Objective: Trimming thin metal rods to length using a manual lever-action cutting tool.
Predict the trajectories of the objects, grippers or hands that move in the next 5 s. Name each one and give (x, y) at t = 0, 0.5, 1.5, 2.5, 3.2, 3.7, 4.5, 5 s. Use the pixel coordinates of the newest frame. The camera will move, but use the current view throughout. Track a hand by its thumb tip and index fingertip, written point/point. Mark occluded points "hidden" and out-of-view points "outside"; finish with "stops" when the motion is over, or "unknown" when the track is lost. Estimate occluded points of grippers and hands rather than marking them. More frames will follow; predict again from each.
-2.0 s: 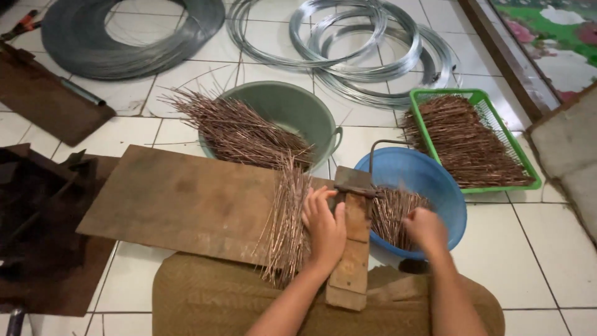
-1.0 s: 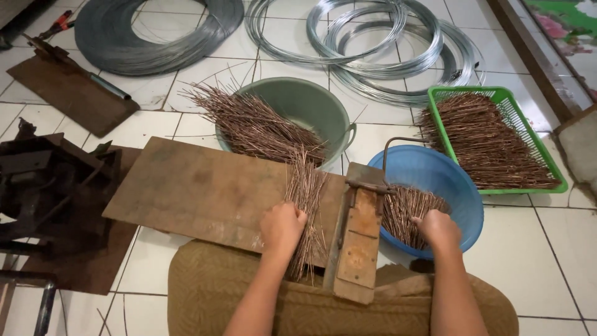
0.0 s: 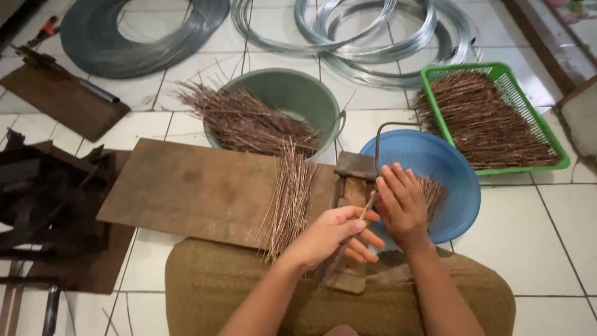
small bunch of thin copper rods: (357, 224) (385, 178) (385, 94) (363, 154) (366, 161) (366, 161) (357, 193) (356, 210)
left hand: (364, 225)/(378, 219) (388, 194)/(390, 154) (393, 99)/(394, 88) (372, 143)/(372, 140) (362, 185)/(337, 161) (363, 201)/(334, 174) (358, 193)/(333, 173) (359, 188)/(334, 172)
right hand: (375, 192)/(378, 179) (369, 199)/(367, 201) (366, 136)/(362, 144) (377, 132)/(370, 137) (369, 141)/(369, 136) (383, 127)/(399, 117) (453, 110)/(476, 112) outside/(397, 311)

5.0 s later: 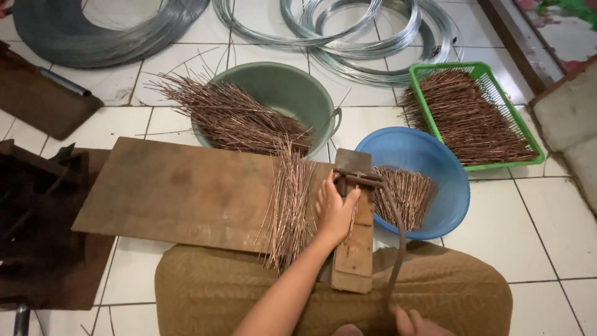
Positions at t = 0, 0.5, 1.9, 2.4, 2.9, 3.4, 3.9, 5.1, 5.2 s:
small bunch of thin copper rods: (354, 211) (351, 210) (356, 206) (358, 188) (407, 165) (398, 193) hidden hidden hidden
left hand: (358, 189)/(331, 172) (357, 189)/(330, 174) (362, 190)/(329, 173) (353, 187)/(333, 175) (353, 188)/(336, 179) (353, 189)/(336, 178) (330, 196)/(318, 182) (297, 205)/(306, 199) (306, 208)/(316, 199)
right hand: outside/(393, 308) (428, 316)/(417, 277) (352, 241)/(372, 239) (364, 210)/(367, 207) (400, 190)/(408, 187) (395, 214)/(397, 216) (394, 221)/(401, 220) (362, 200)/(362, 193) (355, 203)/(352, 191)

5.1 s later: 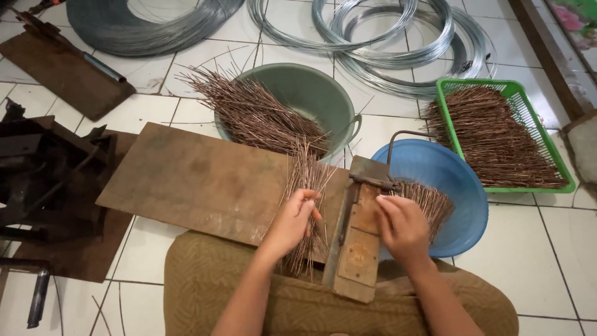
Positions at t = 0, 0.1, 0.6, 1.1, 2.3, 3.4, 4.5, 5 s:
small bunch of thin copper rods: (312, 195) (320, 203) (390, 189) (420, 180) (384, 123) (377, 168) (369, 201) (372, 214)
left hand: (311, 204)/(319, 199) (319, 208)/(330, 200) (382, 205)/(394, 180) (414, 187)/(422, 179) (392, 116)/(392, 110) (375, 204)/(347, 172) (374, 200)/(348, 174) (380, 206)/(355, 179)
right hand: (376, 206)/(376, 199) (368, 208)/(367, 196) (382, 203)/(377, 193) (383, 212)/(377, 214) (375, 154)/(371, 156) (379, 144)/(381, 140) (482, 106)/(516, 103) unknown

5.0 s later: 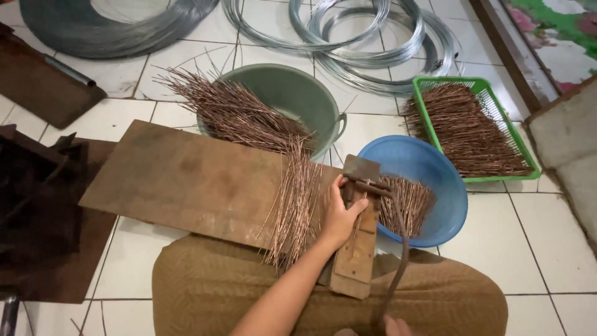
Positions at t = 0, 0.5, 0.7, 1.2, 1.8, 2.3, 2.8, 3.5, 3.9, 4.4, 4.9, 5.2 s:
small bunch of thin copper rods: (361, 214) (358, 216) (362, 213) (358, 219) (361, 214) (361, 182) (411, 196) (405, 199) hidden hidden hidden hidden
small bunch of thin copper rods: hidden hidden hidden hidden hidden hidden hidden hidden (289, 207) (291, 198) (303, 199) (340, 234)
left hand: (369, 206)/(343, 179) (367, 202)/(340, 177) (366, 202)/(341, 178) (363, 203)/(337, 179) (369, 202)/(338, 171) (360, 197)/(335, 169) (347, 196)/(337, 174) (301, 217)/(290, 214) (289, 219)/(287, 221) (292, 208)/(293, 202) (302, 205)/(306, 199) (345, 232)/(354, 223)

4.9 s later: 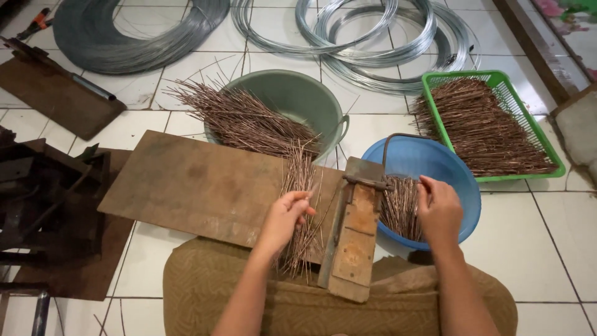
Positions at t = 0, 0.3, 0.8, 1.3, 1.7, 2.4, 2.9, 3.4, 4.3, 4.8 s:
small bunch of thin copper rods: (306, 198) (342, 231) (379, 188) (402, 169) (409, 163) (390, 106) (374, 126) (378, 152) (377, 158) (375, 163)
left hand: (305, 204)/(310, 198) (347, 230)/(357, 221) (377, 205)/(382, 171) (400, 181)/(409, 176) (406, 170)/(412, 164) (401, 99)/(400, 92) (381, 117)/(383, 112) (388, 138)/(389, 138) (374, 189)/(346, 160) (367, 207)/(339, 178)
right hand: (418, 187)/(419, 179) (361, 210)/(363, 192) (375, 206)/(369, 205) (374, 212)/(366, 212) (375, 206)/(371, 203) (375, 149)/(370, 147) (369, 152)/(365, 156) (390, 136)/(383, 141) (376, 143)/(376, 139) (390, 132)/(403, 125)

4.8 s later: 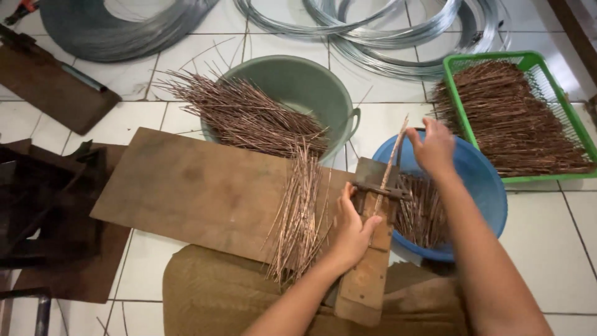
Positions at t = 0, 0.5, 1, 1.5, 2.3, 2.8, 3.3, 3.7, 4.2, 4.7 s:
small bunch of thin copper rods: (389, 171) (389, 167) (381, 228) (373, 242) (376, 228) (374, 231) (378, 225) (381, 211) (423, 169) (430, 202)
left hand: (380, 221)/(347, 186) (379, 215)/(346, 185) (373, 206)/(352, 188) (383, 213)/(352, 186) (383, 216)/(350, 188) (382, 213)/(349, 187) (386, 214)/(354, 187) (369, 205)/(360, 189) (403, 250)/(356, 189) (394, 243)/(349, 192)
right hand: (406, 130)/(421, 120) (422, 88)/(460, 67) (439, 303)/(472, 310) outside/(388, 332) (468, 105)/(450, 85) (429, 143)/(426, 126) (361, 266)/(380, 261) (381, 245)/(383, 240) (409, 194)/(418, 189) (423, 225)/(429, 233)

